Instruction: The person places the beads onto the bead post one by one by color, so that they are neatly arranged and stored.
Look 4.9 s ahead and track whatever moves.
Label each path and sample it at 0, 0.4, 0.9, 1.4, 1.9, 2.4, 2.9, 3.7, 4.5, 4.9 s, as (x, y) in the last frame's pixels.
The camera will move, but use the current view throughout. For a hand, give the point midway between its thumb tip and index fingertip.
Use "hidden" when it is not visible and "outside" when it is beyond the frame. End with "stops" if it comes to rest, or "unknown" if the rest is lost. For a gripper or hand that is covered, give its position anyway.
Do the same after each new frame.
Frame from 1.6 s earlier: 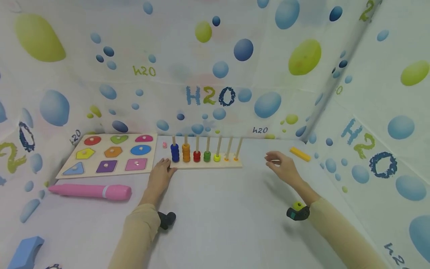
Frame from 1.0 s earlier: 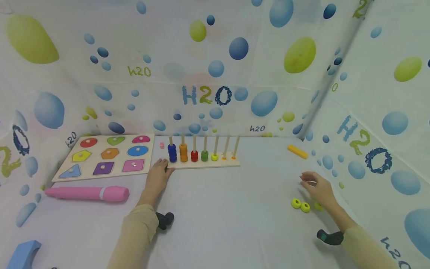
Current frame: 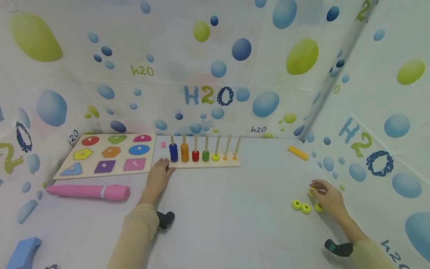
yellow bead: (311, 192) (290, 171) (251, 145) (223, 134) (215, 132) (215, 155) stops
right hand: (306, 185) (283, 166) (244, 141) (218, 130) (211, 129) (218, 131) (247, 149) (293, 188) (326, 212) (327, 215)

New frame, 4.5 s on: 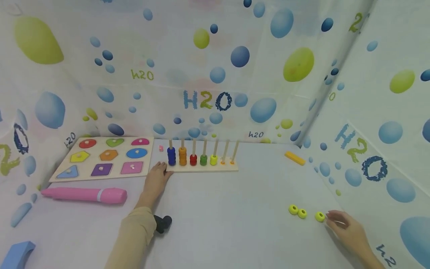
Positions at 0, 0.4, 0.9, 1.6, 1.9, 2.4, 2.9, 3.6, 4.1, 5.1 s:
yellow bead: (320, 217) (320, 217) (310, 212) (268, 169) (247, 152) (221, 140) (215, 144) (214, 155) stops
right hand: (323, 216) (324, 220) (303, 209) (263, 166) (242, 151) (216, 138) (212, 136) (241, 146) (267, 170) (295, 211)

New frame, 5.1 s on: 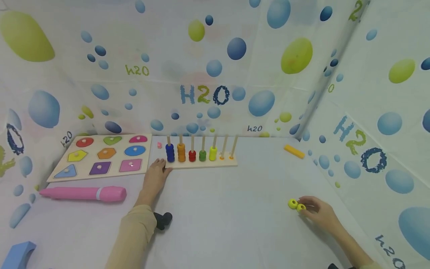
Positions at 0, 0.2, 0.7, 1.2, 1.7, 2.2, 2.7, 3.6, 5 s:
yellow bead: (301, 208) (302, 209) (301, 194) (265, 168) (227, 143) (216, 134) (213, 147) stops
right hand: (294, 205) (296, 207) (296, 191) (260, 166) (222, 141) (211, 132) (212, 132) (248, 165) (286, 203)

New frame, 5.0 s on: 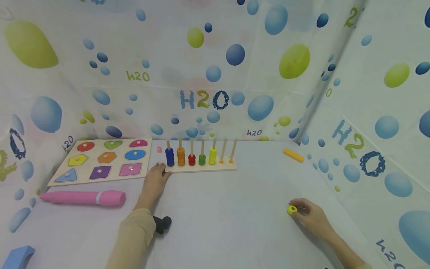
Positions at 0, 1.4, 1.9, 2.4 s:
yellow bead: (292, 210) (218, 138) (215, 136) (213, 146)
right hand: (285, 207) (212, 137) (209, 136) (214, 135)

